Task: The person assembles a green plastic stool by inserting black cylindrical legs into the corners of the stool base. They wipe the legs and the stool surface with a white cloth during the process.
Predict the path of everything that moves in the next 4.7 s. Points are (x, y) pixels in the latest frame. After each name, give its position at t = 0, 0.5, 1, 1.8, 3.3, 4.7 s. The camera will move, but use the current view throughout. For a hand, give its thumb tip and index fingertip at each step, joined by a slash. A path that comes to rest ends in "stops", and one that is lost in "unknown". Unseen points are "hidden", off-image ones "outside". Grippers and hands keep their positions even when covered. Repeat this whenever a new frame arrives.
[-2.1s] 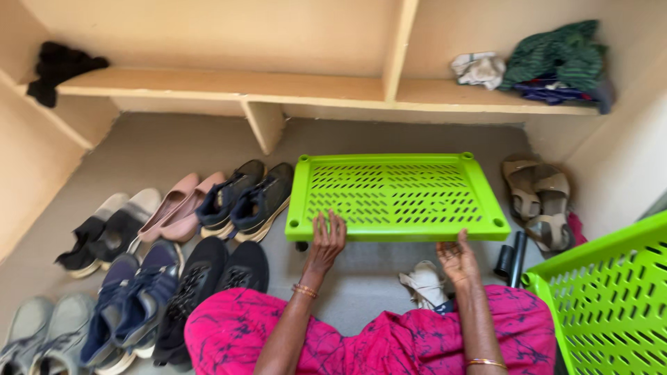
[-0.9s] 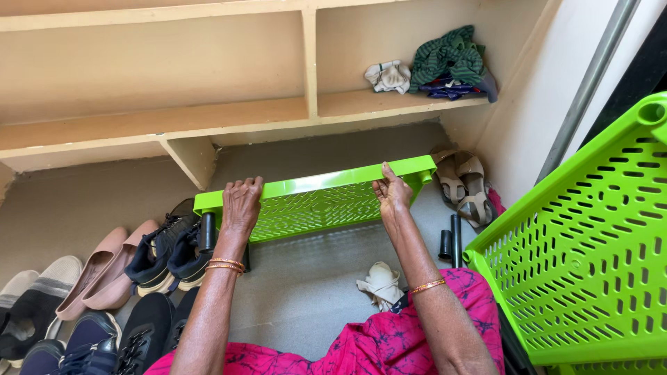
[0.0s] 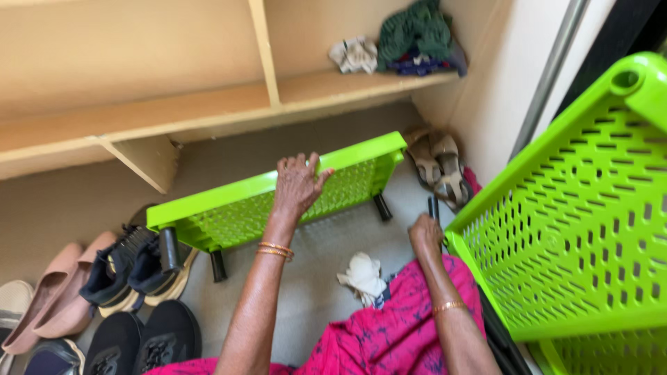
short black cylindrical leg: (421, 221) (414, 203) (406, 185) (406, 190) (342, 216) (408, 176)
left hand: (332, 171)/(315, 161) (331, 172)/(315, 163) (368, 177)/(356, 154) (372, 182)/(368, 138) (338, 208)/(328, 203) (369, 161)/(369, 149)
right hand: (418, 224)/(420, 224) (412, 225)/(426, 213) (403, 196)/(414, 182) (405, 200)/(415, 185) (347, 246)/(363, 225) (408, 189)/(420, 180)

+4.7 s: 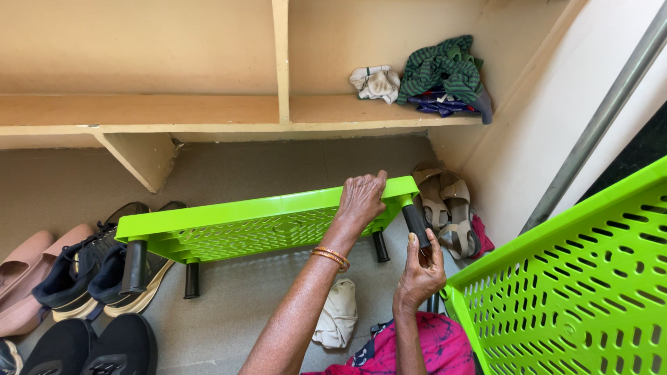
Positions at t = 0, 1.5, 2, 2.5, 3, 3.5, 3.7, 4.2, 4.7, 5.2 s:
short black cylindrical leg: (416, 225) (409, 221) stops
right hand: (413, 238)/(428, 230) (404, 232)/(421, 221) (404, 218)/(411, 220) (390, 230)/(419, 220) (395, 227)/(406, 234) (390, 225)/(405, 227) (392, 227)/(412, 226) (392, 223)/(403, 230) (393, 220)/(411, 223) (394, 216)/(401, 228)

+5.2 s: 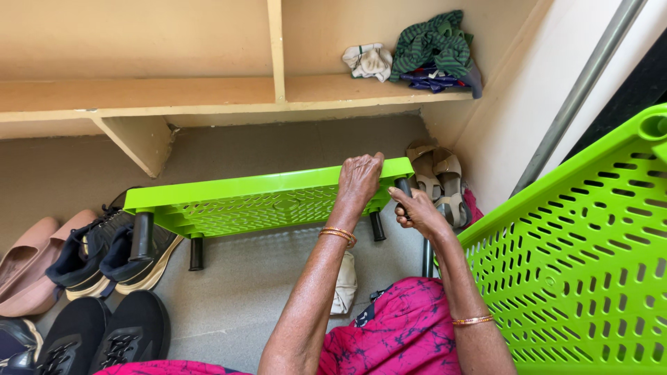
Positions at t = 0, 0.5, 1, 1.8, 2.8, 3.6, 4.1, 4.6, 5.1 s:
left hand: (372, 168)/(372, 169) (372, 165)/(372, 168) (370, 167)/(370, 169) (355, 174)/(359, 169) (358, 168)/(359, 170) (317, 213)/(302, 172) (310, 218)/(300, 175) (306, 221)/(297, 176) (312, 222)/(299, 174)
right hand: (392, 190)/(399, 201) (391, 191)/(408, 193) (389, 189)/(396, 199) (391, 193)/(402, 201) (393, 192)/(410, 196) (387, 192)/(398, 198) (397, 193)/(417, 191) (389, 192)/(401, 197) (395, 191)/(407, 199)

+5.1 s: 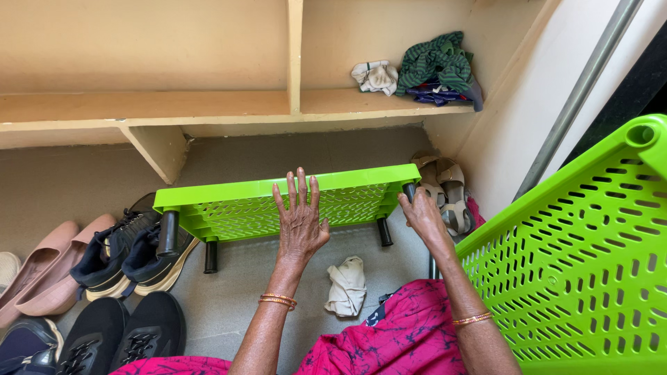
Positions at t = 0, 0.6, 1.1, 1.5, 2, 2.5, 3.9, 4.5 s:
left hand: (323, 222)/(312, 177) (321, 223)/(310, 177) (320, 222)/(313, 175) (319, 222)/(312, 175) (358, 207)/(367, 167) (380, 180)/(384, 170) (367, 176)/(368, 174) (354, 177)/(361, 163)
right hand: (401, 194)/(413, 202) (399, 195)/(409, 202) (403, 193)/(409, 207) (416, 188)/(405, 200) (404, 215)/(425, 204) (403, 213)/(418, 209) (403, 195)/(408, 210) (396, 194)/(416, 198)

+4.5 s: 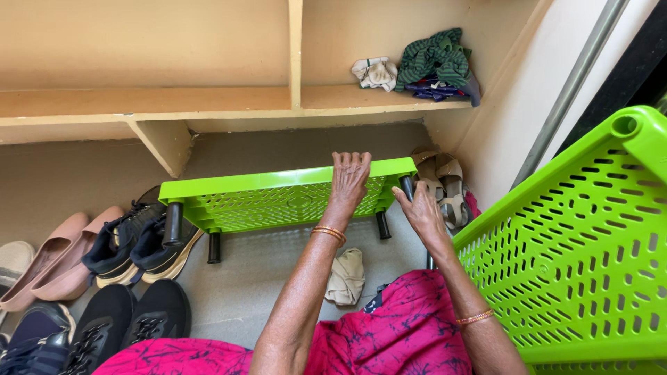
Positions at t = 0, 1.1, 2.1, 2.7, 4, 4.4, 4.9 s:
green perforated plastic stool base: (293, 199) (292, 201) (296, 203) (292, 200) (301, 198) (316, 195) (309, 190)
short black cylindrical leg: (407, 191) (408, 193) (411, 192) (411, 196) (414, 195) (427, 193) (428, 195)
left hand: (355, 175)/(362, 161) (345, 174)/(347, 175) (311, 193)/(315, 171) (305, 182)/(310, 176) (309, 192)/(309, 166) (219, 156)/(206, 165) (182, 171)/(203, 188)
right hand: (396, 192)/(416, 196) (398, 196)/(416, 194) (395, 195)/(414, 198) (397, 194)/(406, 201) (403, 183)/(412, 196) (434, 150)/(429, 163) (416, 167)/(409, 180)

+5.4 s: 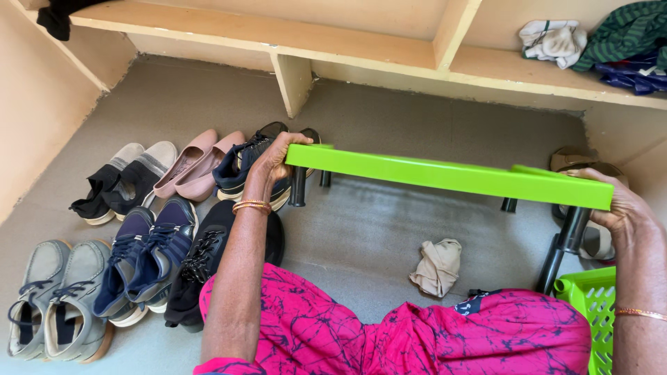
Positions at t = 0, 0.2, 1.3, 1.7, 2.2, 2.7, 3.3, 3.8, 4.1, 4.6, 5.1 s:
green perforated plastic stool base: (429, 173) (420, 171) (418, 184) (416, 185) (426, 195) stops
short black cylindrical leg: (574, 229) (539, 250) (503, 258) (500, 260) (510, 266) stops
white cloth: (438, 268) (438, 268) (438, 268) (438, 268) (435, 282) (430, 269) (436, 244) (398, 272) (406, 273) (387, 264) (387, 264)
left hand: (308, 138)/(312, 143) (311, 166)/(312, 158) (326, 192)/(315, 169) (343, 200)/(329, 176) (389, 257)/(388, 228) (397, 255)/(395, 226) (333, 189)/(314, 178) (333, 191)/(319, 179) (393, 237)/(394, 216) (448, 266)/(460, 246) (462, 258)/(471, 242)
right hand: (576, 177)/(562, 174) (567, 192)/(558, 175) (530, 219)/(526, 195) (529, 220)/(537, 202) (443, 278)/(443, 265) (427, 272)/(428, 260) (438, 266)/(439, 246) (412, 297)/(406, 282) (419, 287)/(421, 274) (496, 290)/(496, 281) (553, 247)/(561, 240)

